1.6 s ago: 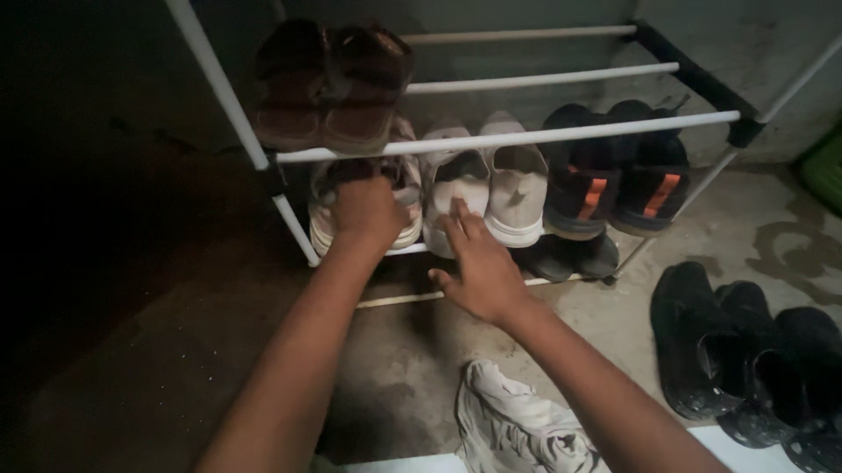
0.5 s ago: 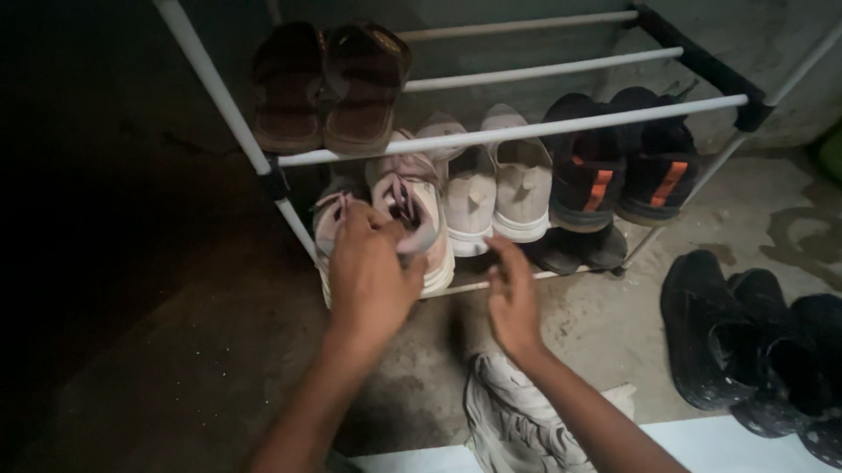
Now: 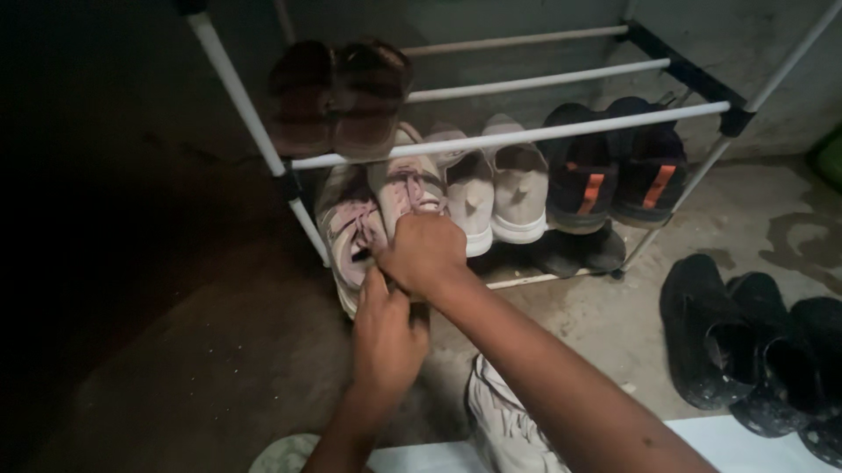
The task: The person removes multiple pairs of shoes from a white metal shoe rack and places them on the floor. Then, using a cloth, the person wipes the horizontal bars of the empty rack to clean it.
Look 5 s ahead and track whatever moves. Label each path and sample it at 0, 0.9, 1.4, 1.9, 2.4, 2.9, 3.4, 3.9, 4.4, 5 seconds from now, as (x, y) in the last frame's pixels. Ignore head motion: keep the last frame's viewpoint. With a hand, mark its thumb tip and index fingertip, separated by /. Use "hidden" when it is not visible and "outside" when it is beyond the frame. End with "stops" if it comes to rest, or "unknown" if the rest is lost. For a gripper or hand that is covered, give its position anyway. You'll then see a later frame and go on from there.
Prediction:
pair of pink and white sneakers: (384, 221) (431, 272) (661, 346) outside outside outside outside outside stops
left hand: (418, 310)/(409, 282) (385, 264)/(372, 240) (598, 308)/(590, 280) outside outside outside outside outside (797, 389)/(781, 346) (523, 243)/(493, 182)
right hand: (368, 245)/(408, 240) (454, 303)/(479, 290) (674, 391)/(712, 387) outside outside outside outside outside outside (643, 350)/(641, 338)

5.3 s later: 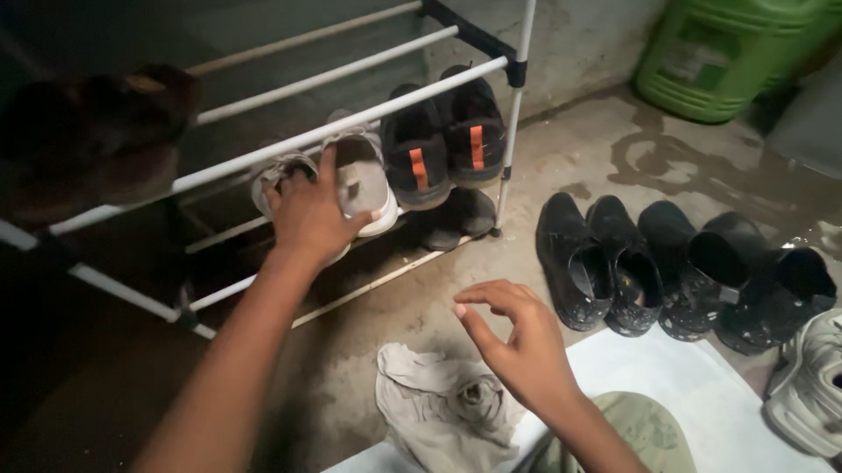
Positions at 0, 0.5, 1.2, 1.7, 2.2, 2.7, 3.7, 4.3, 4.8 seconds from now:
pair of beige slip-on shoes: (331, 181) (332, 192) (372, 265) (620, 297) outside outside (826, 437) (797, 438) (831, 425)
pair of white lace-up sneakers: (809, 388) (809, 388) (809, 388) (809, 388) outside outside outside stops
left hand: (373, 219)/(325, 146) (366, 194)/(331, 198) (418, 268)/(373, 280) (727, 358)/(654, 360) outside outside outside (705, 459)/(714, 462) (791, 411)/(814, 398)
right hand: (461, 313)/(460, 300) (474, 324)/(470, 314) (505, 327)/(502, 302) (699, 358)/(686, 323) (832, 444)/outside (790, 388)/outside outside outside outside

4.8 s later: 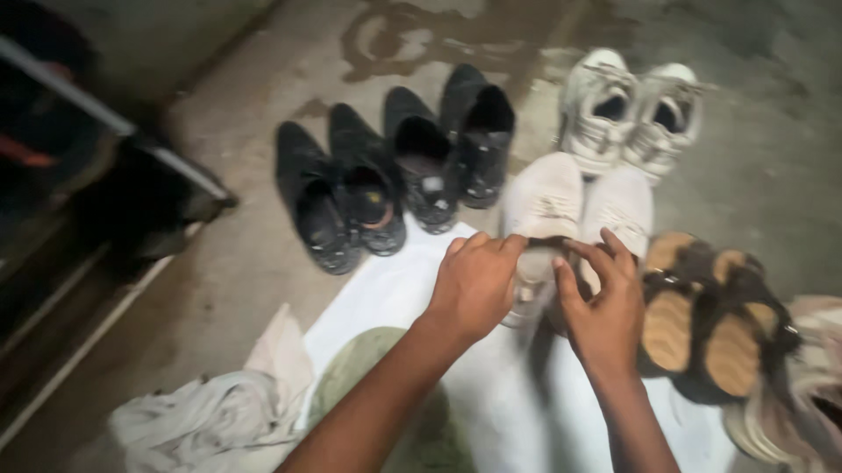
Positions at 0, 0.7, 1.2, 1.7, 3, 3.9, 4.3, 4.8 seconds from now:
pair of black sneakers with orange tabs: (33, 118) (33, 118) (27, 134) (18, 144) outside (270, 150) (277, 179) (226, 181)
black pointed dress shoe: (314, 197) (314, 197) (308, 188) (333, 167) (359, 159) stops
left hand: (506, 269)/(518, 248) (97, 174)/outside (60, 150)/outside (41, 138)/outside (105, 305)/(40, 299) (325, 226)/(301, 216) (307, 223)/(291, 213) (214, 241)/(172, 219)
right hand: (559, 269)/(573, 247) (272, 267)/(274, 249) (314, 264)/(290, 217) (354, 235)/(323, 184) (255, 233)/(262, 217) (321, 186)/(338, 147) (328, 215)/(343, 160) (245, 244)/(242, 210)

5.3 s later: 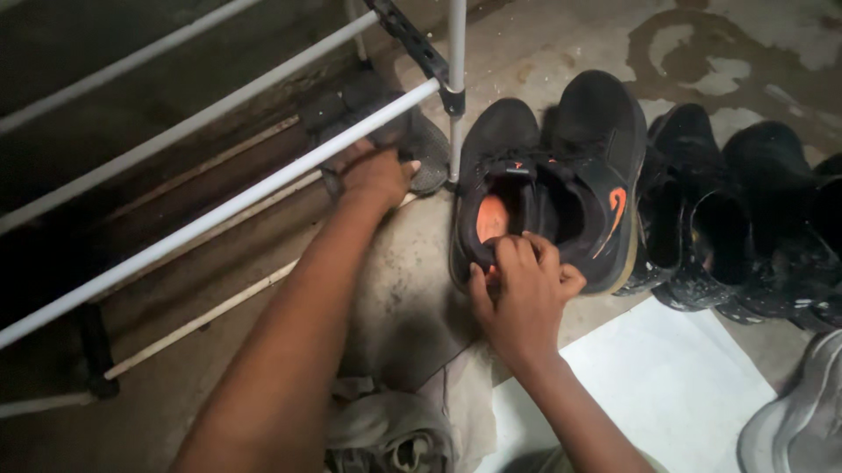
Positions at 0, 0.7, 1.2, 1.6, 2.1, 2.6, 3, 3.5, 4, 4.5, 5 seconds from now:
pair of dark grey flip-flops: (375, 138) (310, 328) (116, 463) outside outside outside stops
left hand: (419, 169)/(395, 135) (371, 332)/(332, 312) (196, 432)/(149, 431) (169, 469)/(127, 472) (74, 434)/outside outside outside outside unknown
right hand: (476, 269)/(496, 240) (463, 285)/(497, 226) (335, 390)/(339, 341) (284, 440)/(292, 394) (281, 448)/(284, 404) (125, 469)/(118, 381) outside outside (80, 346)/(66, 227) outside outside

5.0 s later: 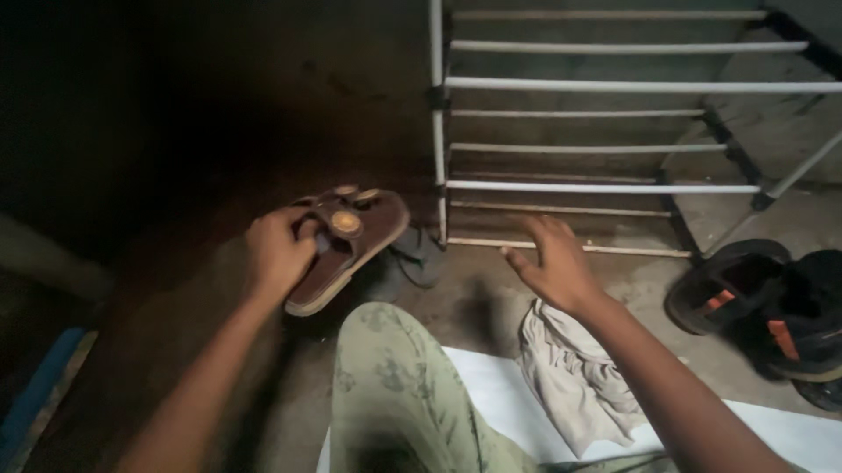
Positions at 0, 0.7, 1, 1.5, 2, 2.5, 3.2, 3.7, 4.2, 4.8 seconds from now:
pair of maroon buckled sandals: (342, 247) (309, 339) (309, 339) (309, 339) hidden hidden hidden hidden hidden hidden
off-white cloth rag: (579, 374) (579, 374) (585, 382) (573, 329) outside outside outside outside outside outside
left hand: (311, 223)/(309, 210) (317, 257)/(308, 229) (425, 289)/(432, 265) (547, 340)/(557, 264) outside outside outside outside outside outside
right hand: (508, 254)/(519, 217) (529, 324)/(532, 286) (535, 406)/(551, 337) (609, 323)/(613, 317) (825, 245)/outside outside outside outside outside outside

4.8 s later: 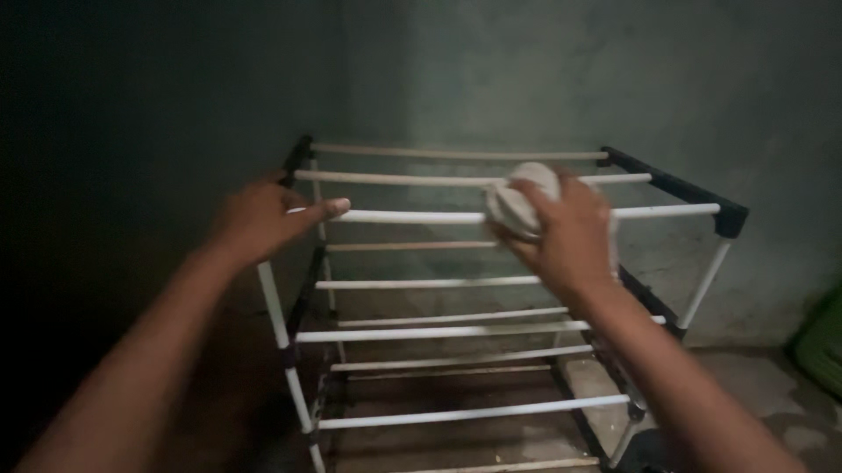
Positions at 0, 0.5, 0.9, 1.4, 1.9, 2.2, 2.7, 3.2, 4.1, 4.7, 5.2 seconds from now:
off-white cloth rag: (529, 204) (564, 209) (454, 209) (661, 200) (589, 206) (489, 205) (404, 209) (533, 208) (625, 204) (399, 208) (503, 208)
left hand: (346, 209)/(306, 231) (351, 225)/(304, 230) (349, 219)/(299, 237) (343, 218)/(287, 234) (348, 218)/(301, 237) (356, 219)/(301, 239) (352, 219)/(303, 238) (344, 217)/(293, 223) (349, 216)/(296, 238) (353, 219)/(300, 239) (352, 219)/(306, 237)
right hand: (490, 229)/(507, 190) (514, 231)/(544, 188) (433, 238)/(446, 191) (636, 220)/(664, 182) (561, 234)/(584, 191) (464, 235)/(485, 188) (386, 235)/(402, 187) (517, 237)/(524, 185) (589, 240)/(624, 188) (399, 245)/(402, 184) (500, 241)/(503, 189)

